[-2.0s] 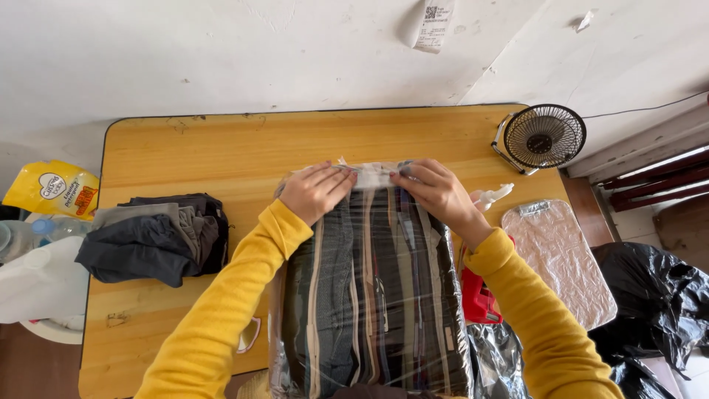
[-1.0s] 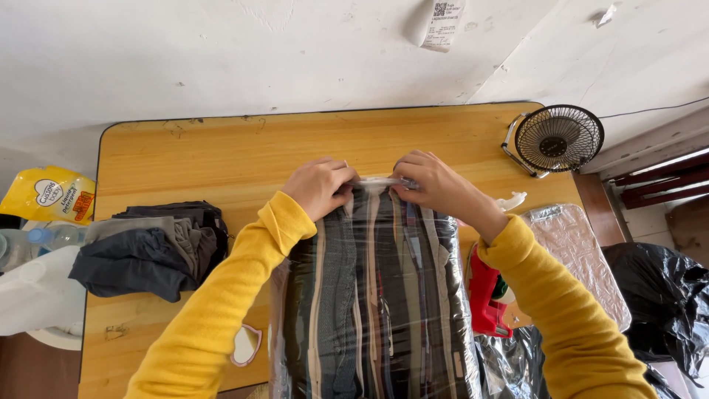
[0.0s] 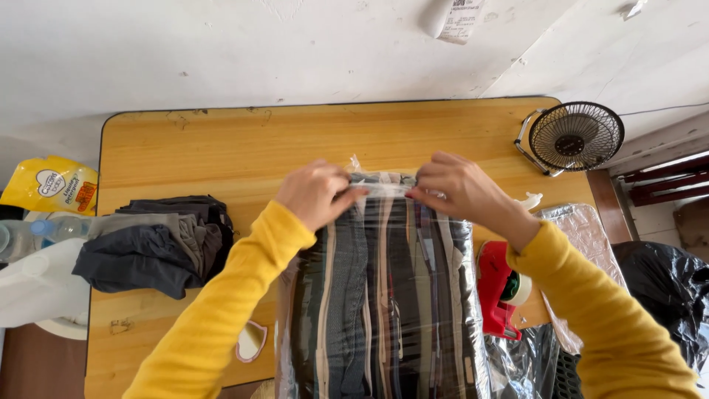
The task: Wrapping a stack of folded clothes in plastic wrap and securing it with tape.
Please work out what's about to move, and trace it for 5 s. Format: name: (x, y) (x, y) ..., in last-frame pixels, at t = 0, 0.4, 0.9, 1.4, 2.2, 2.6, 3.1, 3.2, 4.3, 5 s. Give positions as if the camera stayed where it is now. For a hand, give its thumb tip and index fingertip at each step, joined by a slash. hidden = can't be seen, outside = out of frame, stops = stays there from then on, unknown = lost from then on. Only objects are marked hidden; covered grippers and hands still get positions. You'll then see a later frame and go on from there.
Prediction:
plastic-wrapped stack of folded clothes: (380, 293) (380, 293) (377, 288) (380, 289) (380, 288) (383, 272) (374, 219) (375, 220) (365, 198) (366, 199)
left hand: (355, 198)/(343, 193) (364, 190)/(371, 173) (360, 180)/(364, 171) (351, 182)/(358, 174) (339, 386)/(269, 327) (316, 334)/(278, 254) (323, 246)/(274, 204) (355, 293)/(306, 246) (339, 314)/(341, 302) (369, 261)/(355, 267)
right hand: (413, 199)/(425, 192) (400, 190)/(401, 172) (402, 184)/(409, 177) (419, 178)/(418, 169) (439, 183)/(432, 175) (473, 182)/(470, 173) (483, 246)/(505, 223) (482, 252)/(504, 230) (419, 324)/(421, 298) (411, 255)/(413, 236)

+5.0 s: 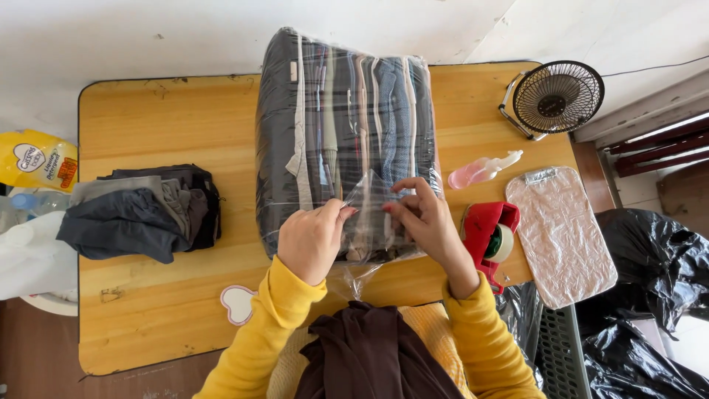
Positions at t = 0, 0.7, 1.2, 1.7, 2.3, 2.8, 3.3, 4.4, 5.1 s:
plastic-wrapped stack of folded clothes: (348, 153) (346, 154) (349, 159) (348, 163) (342, 154) (339, 138) (339, 138) (342, 142) (348, 144)
left hand: (350, 210)/(337, 216) (332, 265)/(330, 252) (335, 300)/(338, 290) (344, 302)/(354, 279) (328, 259)/(323, 251) (329, 230)/(321, 225) (378, 255)/(358, 203) (338, 260)/(345, 231) (339, 269)/(346, 260)
right hand: (391, 207)/(393, 191) (413, 255)/(416, 239) (405, 302)/(402, 281) (405, 309)/(400, 252) (372, 264)/(368, 232) (367, 170)/(370, 176) (348, 166)/(372, 160) (408, 246)/(397, 232) (406, 266)/(403, 257)

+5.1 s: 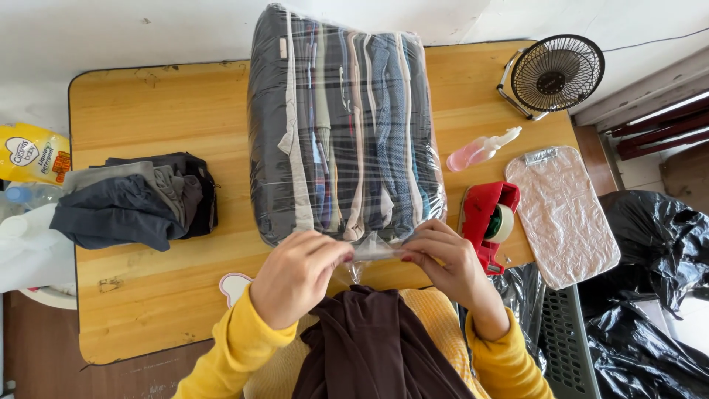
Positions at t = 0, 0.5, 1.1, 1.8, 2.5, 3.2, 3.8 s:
left hand: (339, 259)/(345, 250) (347, 254)/(350, 230) (338, 250)/(340, 246) (338, 245)/(332, 238) (317, 236)/(327, 234) (351, 274)/(336, 243) (336, 286)/(338, 270)
right hand: (405, 254)/(402, 246) (403, 245)/(391, 234) (395, 254)/(396, 240) (406, 244)/(408, 232) (411, 241)/(401, 227) (414, 269)/(420, 257) (403, 284)/(408, 266)

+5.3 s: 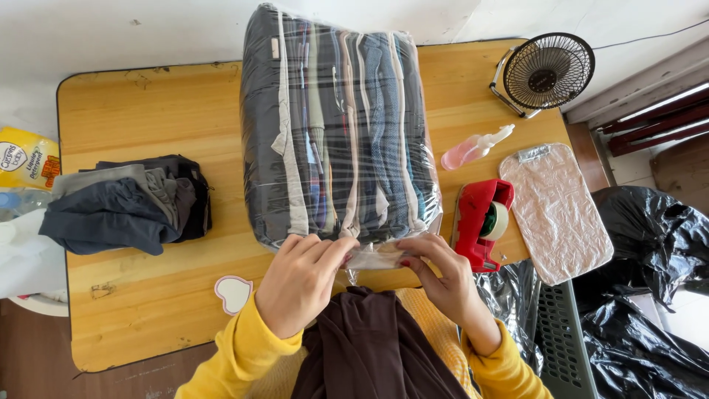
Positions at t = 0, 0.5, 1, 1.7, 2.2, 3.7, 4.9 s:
plastic-wrapped stack of folded clothes: (339, 133) (341, 129) (340, 128) (333, 133) (328, 125) (337, 126) (340, 162)
left hand: (337, 263)/(350, 244) (342, 268)/(347, 253) (338, 251)/(337, 242) (328, 273)/(303, 246) (321, 217)/(316, 213) (389, 196)/(350, 153) (348, 176)/(308, 141)
right hand: (406, 261)/(402, 249) (386, 271)/(386, 248) (394, 252)/(396, 240) (421, 229)/(421, 224) (372, 179)/(373, 175) (391, 50)/(394, 26) (437, 223)/(443, 224)

